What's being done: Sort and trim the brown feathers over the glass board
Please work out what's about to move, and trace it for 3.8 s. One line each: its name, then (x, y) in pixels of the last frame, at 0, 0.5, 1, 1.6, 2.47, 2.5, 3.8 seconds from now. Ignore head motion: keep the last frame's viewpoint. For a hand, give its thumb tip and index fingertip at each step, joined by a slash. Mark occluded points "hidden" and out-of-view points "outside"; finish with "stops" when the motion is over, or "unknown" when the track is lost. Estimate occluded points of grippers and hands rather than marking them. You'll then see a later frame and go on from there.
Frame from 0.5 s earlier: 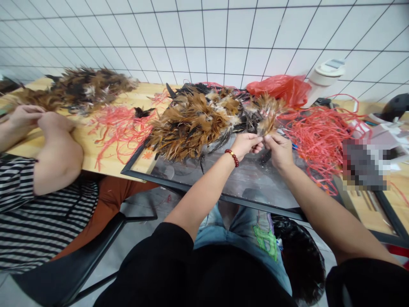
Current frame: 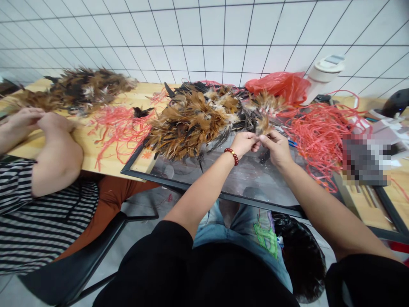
small bunch of brown feathers: (264, 127) (274, 133) (264, 135) (265, 133) (258, 131) (257, 131) (261, 134)
left hand: (265, 137)/(261, 143) (267, 140)/(264, 135) (263, 132)/(261, 131) (266, 133)/(267, 131) (258, 126)/(261, 126) (258, 126)/(259, 124) (263, 130)/(262, 119)
right hand: (259, 136)/(262, 140) (268, 129)/(272, 136) (260, 135)/(263, 137) (262, 136)/(264, 139) (260, 137)/(255, 123) (260, 137)/(255, 124) (263, 133)/(259, 133)

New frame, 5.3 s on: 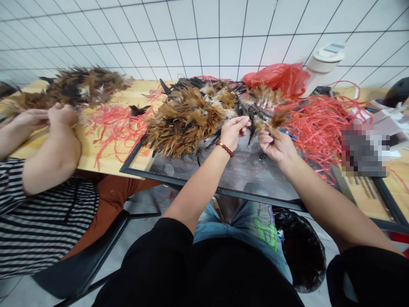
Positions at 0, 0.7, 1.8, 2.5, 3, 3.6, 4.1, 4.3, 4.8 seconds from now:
small bunch of brown feathers: (272, 125) (251, 141) (270, 126) (270, 122) (271, 121) (270, 122) (252, 142) (251, 141) (249, 137)
left hand: (249, 118)/(249, 118) (263, 128)/(259, 136) (263, 117)/(262, 118) (269, 125)/(264, 119) (268, 129)/(262, 128) (264, 134)/(263, 127) (266, 127)/(261, 135) (265, 130)/(260, 137) (259, 127)/(257, 134)
right hand: (264, 122)/(270, 131) (257, 132)/(259, 137) (261, 130)/(267, 129) (260, 126)/(266, 129) (262, 124)/(269, 130) (261, 125)/(268, 127) (257, 133)/(261, 139) (259, 132)/(260, 138) (260, 129)/(257, 131)

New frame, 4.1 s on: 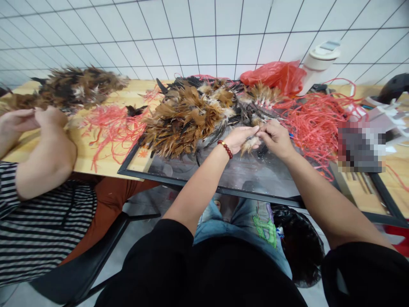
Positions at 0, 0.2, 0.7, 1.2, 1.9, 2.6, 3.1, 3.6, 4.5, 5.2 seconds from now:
small bunch of brown feathers: (251, 141) (250, 140) (249, 136) (253, 136) (240, 123) (245, 130) (245, 135) (251, 133) stops
left hand: (265, 125)/(260, 134) (264, 129)/(259, 136) (257, 126)/(256, 133) (262, 127)/(258, 135) (243, 116)/(245, 121) (252, 115)/(252, 121) (256, 119)/(254, 127) (260, 123)/(257, 131) (260, 121)/(256, 130) (261, 125)/(258, 133)
right hand: (256, 132)/(260, 138) (258, 131)/(260, 137) (259, 128)/(256, 130) (259, 128)/(260, 133) (258, 129)/(257, 118) (262, 123)/(258, 119) (258, 127)/(259, 130) (262, 124)/(262, 124) (256, 127)/(258, 130) (261, 124)/(257, 123)

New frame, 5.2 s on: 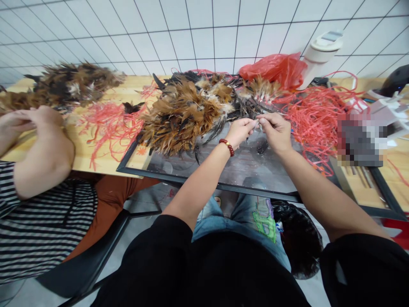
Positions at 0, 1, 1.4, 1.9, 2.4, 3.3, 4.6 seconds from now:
small bunch of brown feathers: (252, 127) (238, 116) (235, 116) (241, 125) (241, 125) (250, 128) (257, 127)
left hand: (260, 120)/(257, 128) (239, 111)/(242, 116) (238, 110)/(241, 114) (245, 112)/(247, 114) (244, 112)/(247, 114) (259, 121)/(257, 127) (264, 126)/(262, 129)
right hand: (260, 119)/(256, 118) (262, 125)/(262, 124) (264, 120)/(266, 118) (254, 125)/(258, 120) (260, 117)/(261, 115) (256, 121)/(260, 121) (258, 121)/(261, 126)

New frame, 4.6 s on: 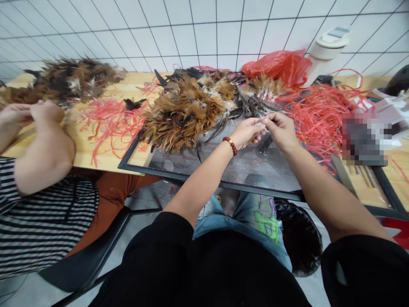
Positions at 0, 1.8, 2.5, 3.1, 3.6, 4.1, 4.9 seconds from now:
small bunch of brown feathers: (259, 125) (257, 128) (257, 126) (252, 130) (251, 131) (248, 135) (234, 125)
left hand: (267, 124)/(264, 127) (261, 125)/(259, 131) (259, 120)/(257, 119) unknown
right hand: (262, 118)/(264, 124) (260, 120)/(261, 125) (262, 118)/(264, 123) (264, 116)/(266, 122) (261, 116)/(266, 123) (257, 122)/(260, 125) (264, 122)/(269, 116)

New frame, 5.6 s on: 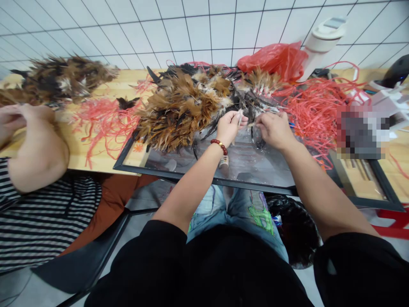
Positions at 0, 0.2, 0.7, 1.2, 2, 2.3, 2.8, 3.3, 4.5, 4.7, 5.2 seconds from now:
small bunch of brown feathers: (239, 119) (245, 125) (243, 122) (243, 128) (247, 124) (249, 129) (248, 125) (246, 122) (247, 121) (247, 122) (244, 119)
blue-handled snips: (291, 125) (291, 125) (291, 125) (291, 125) (291, 125) (291, 125) (291, 125) (291, 125) (279, 123) (277, 122) (281, 117)
left hand: (243, 111)/(244, 118) (250, 117)/(249, 124) (244, 118)/(247, 124) (247, 117)/(247, 122) (254, 119)/(252, 127) (256, 120)/(254, 129) (257, 117)/(253, 127) (253, 114)/(249, 125) (253, 118)/(251, 125) (254, 117)/(251, 125) (249, 115)/(247, 123)
right hand: (256, 126)/(253, 126) (254, 124)/(251, 126) (250, 119)/(252, 121) (245, 132)/(249, 133) (254, 119)/(254, 111) (252, 122)/(254, 123) (258, 116)/(252, 115) (253, 120)/(247, 111) (281, 121)/(283, 122) (278, 125)/(280, 125) (283, 122)/(283, 121)

